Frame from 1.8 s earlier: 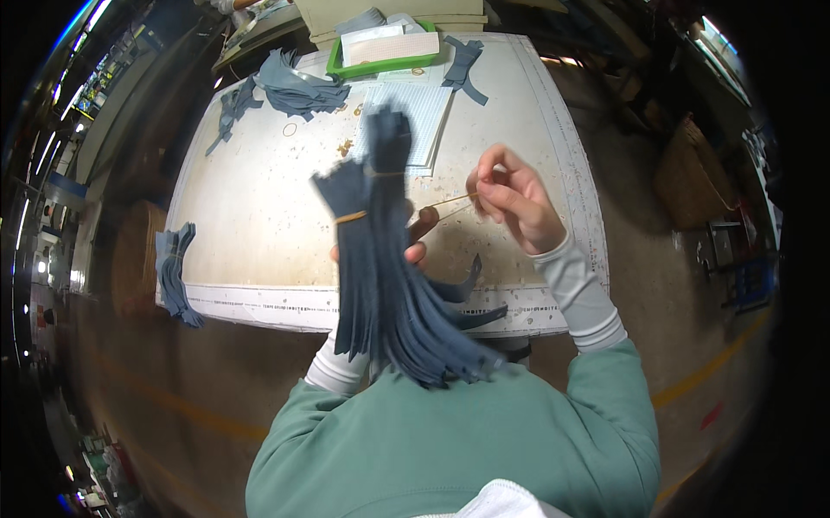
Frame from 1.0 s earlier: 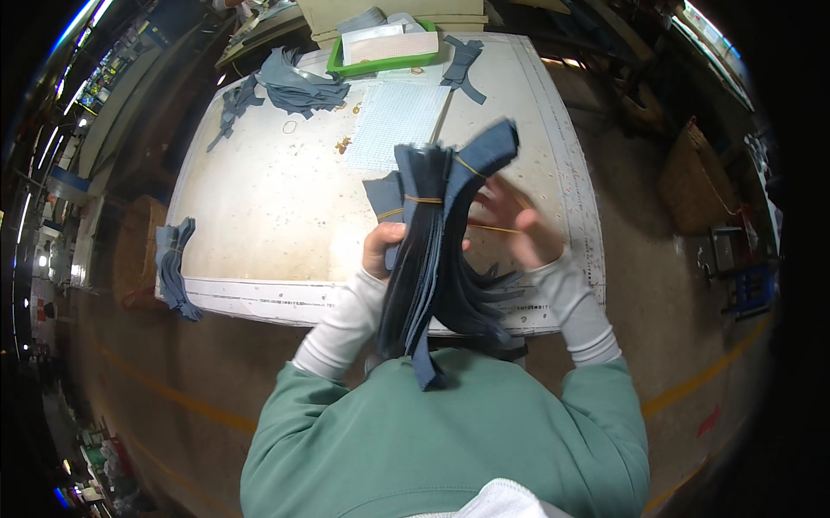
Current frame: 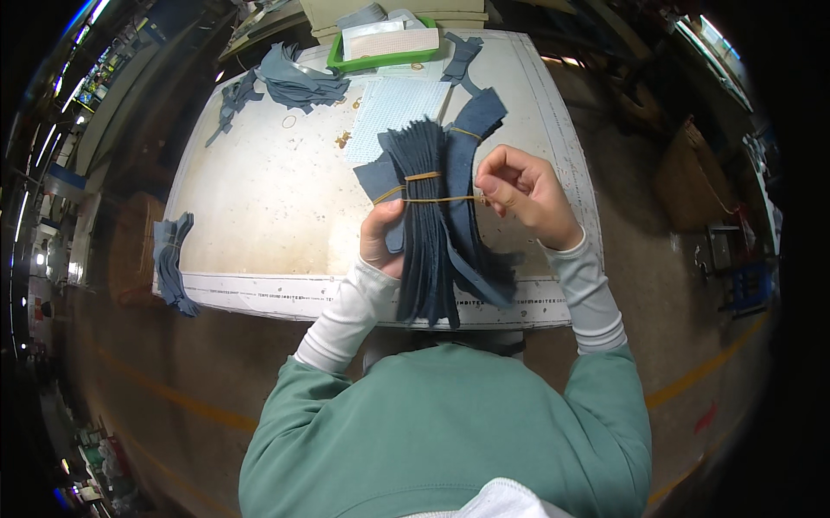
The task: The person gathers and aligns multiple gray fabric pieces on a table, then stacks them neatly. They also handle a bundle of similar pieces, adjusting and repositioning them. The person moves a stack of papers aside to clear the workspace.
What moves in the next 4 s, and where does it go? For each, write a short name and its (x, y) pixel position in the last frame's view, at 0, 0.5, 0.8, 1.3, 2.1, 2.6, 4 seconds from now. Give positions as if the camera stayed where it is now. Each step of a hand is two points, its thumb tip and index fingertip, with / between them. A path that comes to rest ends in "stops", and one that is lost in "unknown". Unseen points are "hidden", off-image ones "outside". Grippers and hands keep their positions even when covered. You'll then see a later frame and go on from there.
banded bundle of gray fabric strips: (432, 214) (445, 221) (442, 232) (431, 237) (420, 249) (424, 262) (443, 266)
yellow rubber band: (444, 199) (471, 210) (440, 228) (429, 254) (413, 256) (432, 241) (428, 253)
left hand: (383, 193)/(431, 179) (412, 199)/(451, 194) (403, 210)/(432, 198) (409, 239)/(426, 220) (398, 240)/(416, 225) (391, 252)/(431, 237) (404, 265)/(443, 244)
right hand: (476, 182)/(479, 184) (434, 208)/(485, 197) (452, 193)/(444, 203) (439, 208)/(431, 217) (401, 219)/(437, 220) (430, 203)/(433, 198) (456, 257)/(480, 257)

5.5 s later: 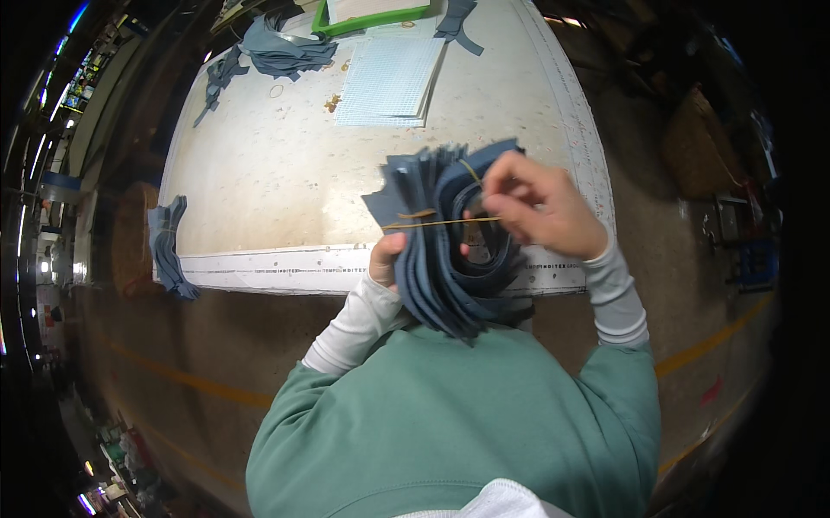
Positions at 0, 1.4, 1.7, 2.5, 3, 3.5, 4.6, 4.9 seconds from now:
banded bundle of gray fabric strips: (434, 236) (455, 254) (446, 194) (501, 204) (409, 165) (410, 168) (465, 69) (532, 1)
yellow rubber band: (441, 223) (478, 221) (453, 163) (468, 212) (410, 170) (423, 189) (430, 45) outside
left hand: (391, 234)/(450, 211) (471, 203)/(485, 217) (434, 178)/(452, 172) (386, 165)/(426, 171) (374, 184)/(416, 149) (385, 192)/(410, 157) (436, 51)/(436, 50) (472, 20)/(489, 11)
right hand: (491, 209)/(501, 202) (499, 241)/(465, 216) (513, 179)/(503, 171) (518, 196)/(478, 152) (444, 193)/(476, 175) (425, 209)/(458, 206) (493, 127)/(463, 122) (581, 65)/(544, 58)

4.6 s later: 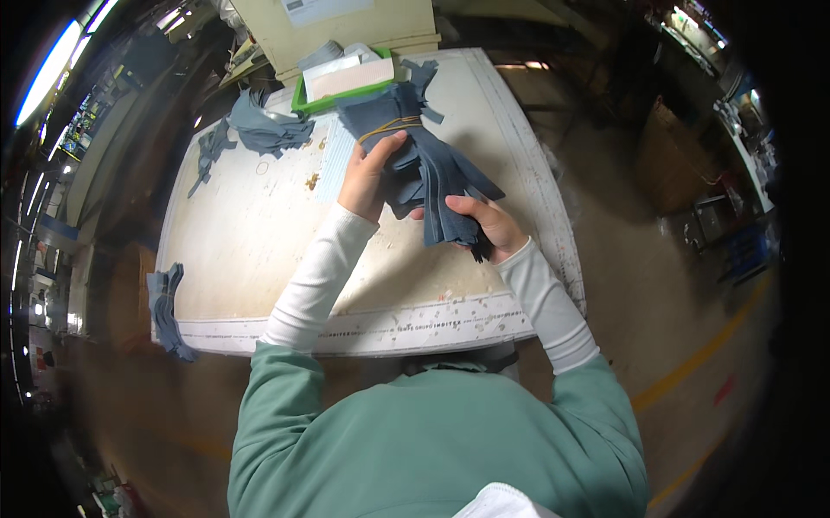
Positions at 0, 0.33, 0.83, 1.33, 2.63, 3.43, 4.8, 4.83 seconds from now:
banded bundle of gray fabric strips: (412, 153) (469, 79) (463, 66) stops
yellow rubber band: (389, 127) (448, 47) hidden hidden hidden hidden hidden hidden
stack of pale blue papers: (337, 158) (337, 158) (337, 158) (337, 158) (345, 96) (413, 108) (349, 69) (349, 69)
left hand: (394, 132)/(397, 128) (424, 98)/(441, 83) (479, 179)/(487, 179) (449, 138)/(437, 116) (324, 130)/(325, 121) (327, 142)/(300, 128) (264, 121)/(253, 137) (266, 122)/(254, 138)
right hand: (447, 197)/(423, 194) (525, 121)/(493, 120) (480, 78)/(482, 86) (460, 137)/(465, 119) (405, 137)/(408, 129) (439, 123)/(439, 114) (424, 137)/(418, 141) (424, 137)/(418, 141)

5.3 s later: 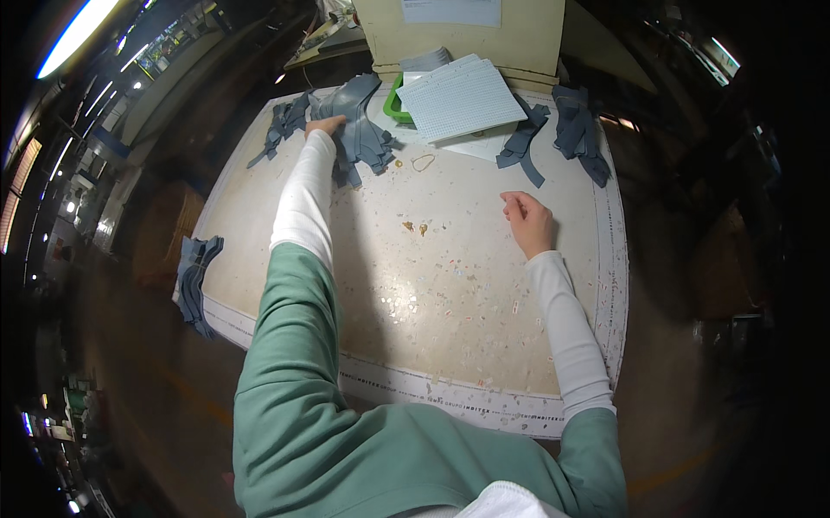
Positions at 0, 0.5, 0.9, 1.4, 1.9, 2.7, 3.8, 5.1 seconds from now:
stack of curved gray fabric pieces: (354, 127) (358, 126) (303, 100) (469, 227) (456, 326) stops
curved gray fabric piece: hidden hidden hidden hidden hidden hidden (446, 359) (506, 283)
left hand: (346, 120)/(321, 128) (349, 105)/(341, 112) (282, 69)/(286, 75) (379, 211)/(411, 169) (417, 293)/(424, 235) (387, 336)/(383, 317) (361, 338)/(356, 336) (388, 304)/(386, 290)
right hand: (508, 198)/(504, 198) (505, 200)/(503, 201) (504, 195)/(504, 198) (577, 207)/(563, 198) (500, 388)/(503, 359) (528, 366)/(518, 348) (530, 374)/(528, 361) (577, 279)/(577, 264)

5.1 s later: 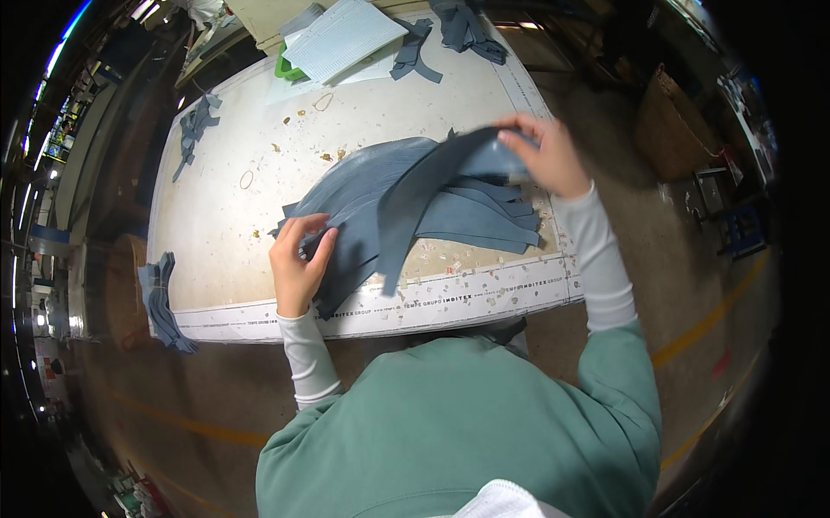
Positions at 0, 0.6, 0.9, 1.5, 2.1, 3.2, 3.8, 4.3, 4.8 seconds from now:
curved gray fabric piece: (434, 168) (494, 89) (466, 93) (451, 91) (457, 97) stops
curved gray fabric piece: hidden hidden hidden (407, 218) (407, 235) (413, 217) (423, 205) (461, 87) (460, 85)
left hand: (331, 232)/(324, 220) (318, 262)/(313, 255) (343, 263)/(329, 245) (352, 265)/(333, 238) (341, 271)/(336, 264) (344, 239)/(337, 222) (342, 239)/(340, 233) (279, 197)/(283, 184) (309, 278)/(301, 267)
right hand: (501, 139)/(497, 127) (547, 95)/(544, 92) (523, 89)/(520, 88) (516, 107)/(515, 82) (482, 236)/(487, 222) (489, 239)/(495, 216) (503, 203)/(505, 190) (515, 79)/(515, 80) (491, 165)/(494, 157)

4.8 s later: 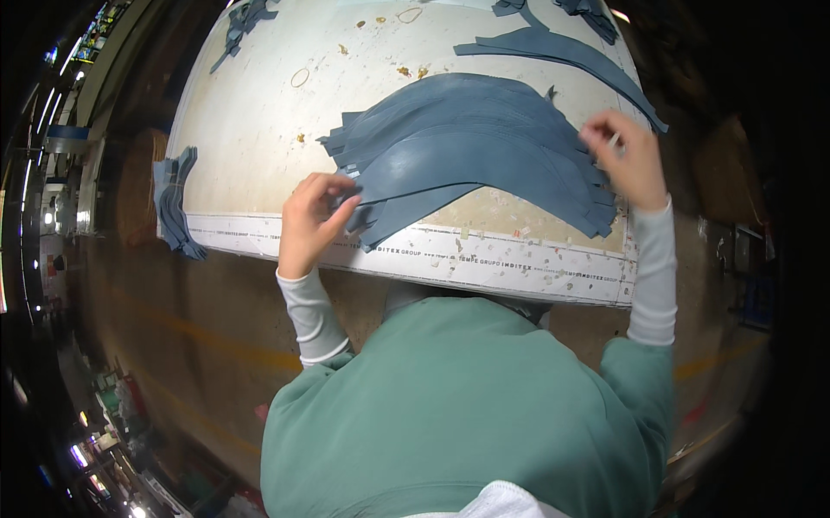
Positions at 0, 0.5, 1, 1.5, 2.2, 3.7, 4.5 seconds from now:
curved gray fabric piece: (460, 158) (462, 157) (463, 214) (480, 156) (507, 204) (525, 207) (530, 204)
left hand: (354, 200)/(348, 185) (376, 197)/(359, 178) (365, 221)/(358, 220) (374, 166)/(365, 157) (400, 198)/(395, 184) (434, 223)/(429, 199) (436, 225)/(433, 211)
right hand: (587, 140)/(591, 134) (545, 202)/(560, 187) (554, 250)/(558, 241) (556, 194)/(565, 175) (604, 226)/(602, 227) (604, 244)/(612, 231) (622, 236)/(613, 221)

